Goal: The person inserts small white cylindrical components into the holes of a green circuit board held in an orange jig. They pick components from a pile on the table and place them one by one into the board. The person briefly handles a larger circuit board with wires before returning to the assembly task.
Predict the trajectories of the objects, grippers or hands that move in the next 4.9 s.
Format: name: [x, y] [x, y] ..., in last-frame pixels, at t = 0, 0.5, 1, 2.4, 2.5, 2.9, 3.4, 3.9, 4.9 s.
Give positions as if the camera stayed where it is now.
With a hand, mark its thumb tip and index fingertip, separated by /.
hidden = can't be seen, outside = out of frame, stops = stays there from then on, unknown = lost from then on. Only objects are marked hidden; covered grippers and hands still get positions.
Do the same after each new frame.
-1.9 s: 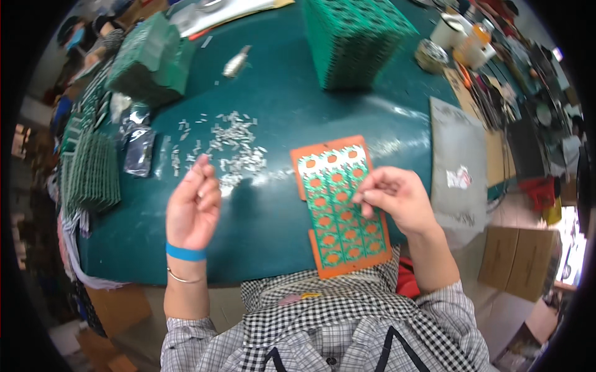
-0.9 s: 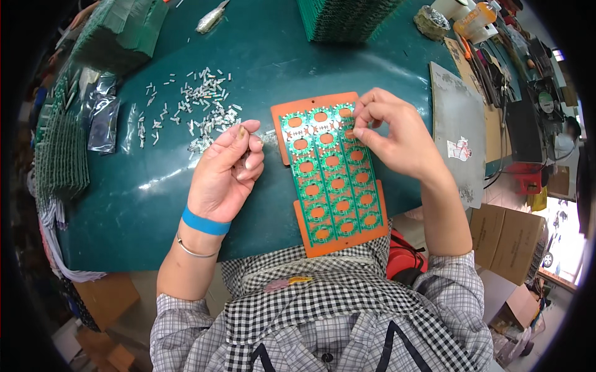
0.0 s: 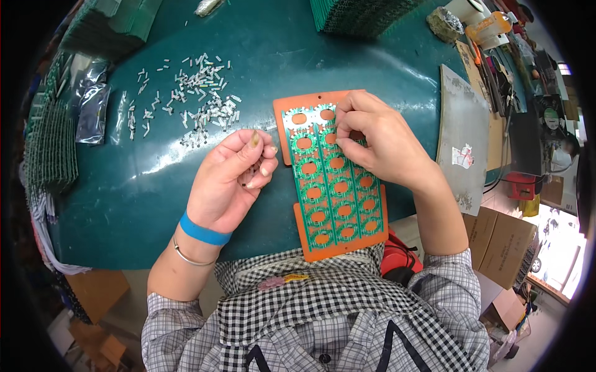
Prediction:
handful of small white components: [250, 171] [250, 174] [278, 184] [247, 171] [251, 173] [249, 174] [244, 163] [242, 153] hidden
left hand: [255, 136]/[267, 139] [253, 137]/[266, 141] [309, 188]/[318, 168] [245, 138]/[257, 139] [248, 139]/[258, 142] [255, 149]/[266, 135] [245, 133]/[260, 127] [237, 127]/[249, 133] unknown
right hand: [345, 139]/[350, 134] [383, 128]/[385, 127] [356, 169]/[356, 163] [377, 131]/[380, 127] [367, 127]/[369, 124] [362, 143]/[368, 138] [379, 182]/[383, 181] [394, 188]/[398, 186] [377, 145]/[380, 143]

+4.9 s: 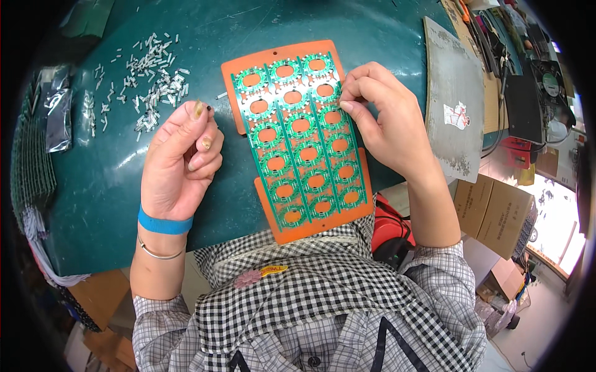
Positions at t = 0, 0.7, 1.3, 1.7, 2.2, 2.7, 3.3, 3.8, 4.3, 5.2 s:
handful of small white components: hidden [214, 156] [245, 169] [170, 146] [188, 159] [187, 157] [222, 183] [249, 194] [179, 159] [188, 166]
right hand: [351, 102]/[354, 99] [346, 108]/[344, 97] [301, 161]/[302, 144] [367, 127]/[371, 118] [356, 129]/[360, 124] [356, 132]/[361, 127] [365, 135]/[366, 125] [309, 187]/[307, 182] [366, 156]/[371, 153] [356, 158]/[361, 156]

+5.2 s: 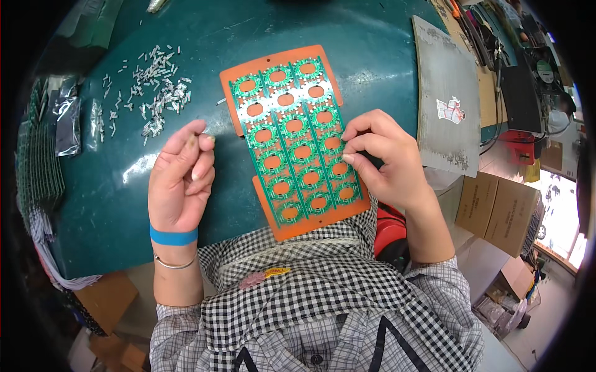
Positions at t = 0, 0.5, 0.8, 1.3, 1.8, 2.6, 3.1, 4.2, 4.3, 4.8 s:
green circuit board in orange jig: [296, 140] [296, 140] [296, 140] [296, 140] [296, 140] [296, 140] [296, 140] [320, 140] [332, 150] [364, 85]
handful of small white components: [192, 166] [237, 190] [249, 197] hidden hidden [176, 167] [191, 186] hidden hidden hidden
left hand: [187, 138]/[199, 128] [272, 184]/[275, 180] [284, 191]/[290, 186] [244, 139]/[243, 134] [216, 105]/[213, 102] [170, 148]/[176, 143] [192, 164]/[204, 150] [313, 248]/[327, 243] [306, 251]/[320, 247] [240, 196]/[247, 188]
right hand: [351, 156]/[355, 154] [347, 159]/[345, 150] [306, 186]/[306, 174] [343, 163]/[347, 158] [363, 177]/[368, 175] [361, 176]/[365, 176] [354, 176]/[359, 175] [352, 56]/[353, 69] [380, 74]/[379, 90] [434, 141]/[420, 135]

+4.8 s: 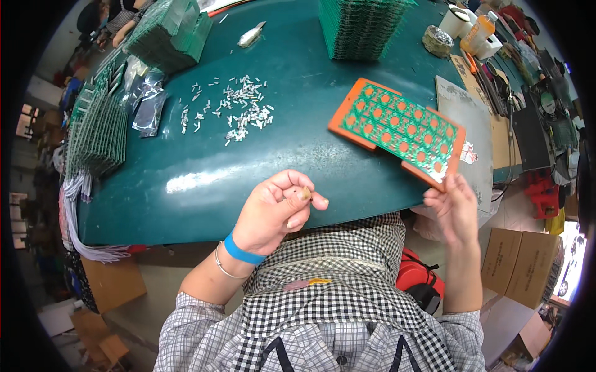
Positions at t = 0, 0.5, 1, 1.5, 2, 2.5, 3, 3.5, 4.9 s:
green circuit board in orange jig: [399, 132] [357, 167] stops
left hand: [306, 189]/[311, 185] [315, 181]/[318, 183] [335, 178]/[344, 178] [291, 115]/[303, 111] [298, 128]/[309, 126] [308, 133]/[317, 133] [309, 134]/[317, 135] [313, 137]/[320, 139] [283, 135]/[292, 122]
right hand: [451, 175]/[442, 173] [343, 259]/[330, 252] [358, 182]/[353, 173] [345, 114]/[347, 111] [346, 114]/[347, 111] [346, 112]/[347, 109] [345, 112]/[345, 110] [340, 116]/[341, 113] [350, 133]/[352, 129]

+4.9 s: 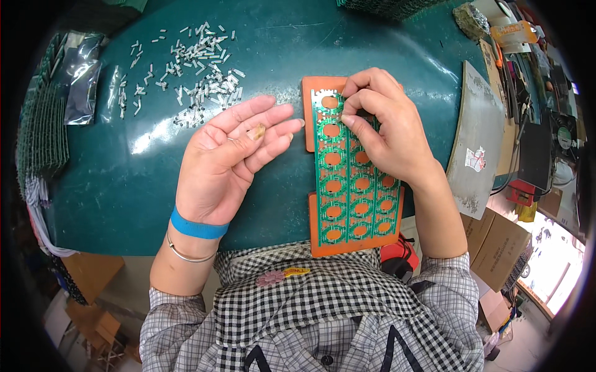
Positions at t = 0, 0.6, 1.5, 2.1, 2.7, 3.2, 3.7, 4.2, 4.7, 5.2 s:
left hand: [257, 128]/[270, 98] [266, 121]/[285, 106] [303, 165]/[318, 144] [282, 153]/[301, 128] [246, 121]/[255, 88] [262, 130]/[277, 105] [299, 159]/[308, 120] [220, 113]/[237, 90] [256, 126]/[278, 98] [262, 134]/[293, 112]
right hand: [352, 118]/[357, 116] [347, 114]/[350, 111] [309, 159]/[321, 154] [350, 161]/[358, 154] [351, 146]/[358, 142] [343, 147]/[345, 141] [313, 155]/[314, 145] [358, 170]/[365, 169] [355, 170]/[359, 169] [351, 170]/[356, 166]

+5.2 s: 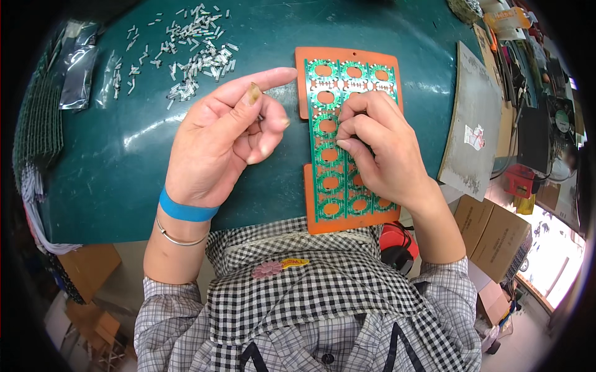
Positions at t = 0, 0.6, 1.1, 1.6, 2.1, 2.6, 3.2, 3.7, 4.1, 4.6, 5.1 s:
left hand: [252, 93]/[285, 76] [286, 112]/[310, 108] [295, 126]/[310, 121] [309, 135]/[319, 121] [309, 133]/[319, 131] [311, 131]/[319, 130] [313, 131]/[323, 133] [315, 136]/[323, 141] [311, 132]/[316, 130] [285, 105]/[293, 105] [280, 98]/[290, 99]
right hand: [348, 141]/[352, 135] [343, 142]/[345, 135] [333, 139]/[338, 121] [331, 131]/[341, 125] [335, 131]/[338, 121] [332, 134]/[339, 119] [333, 136]/[342, 131] [338, 140]/[339, 134] [337, 140]/[341, 127] [352, 142]/[361, 138] [351, 171]/[357, 169]

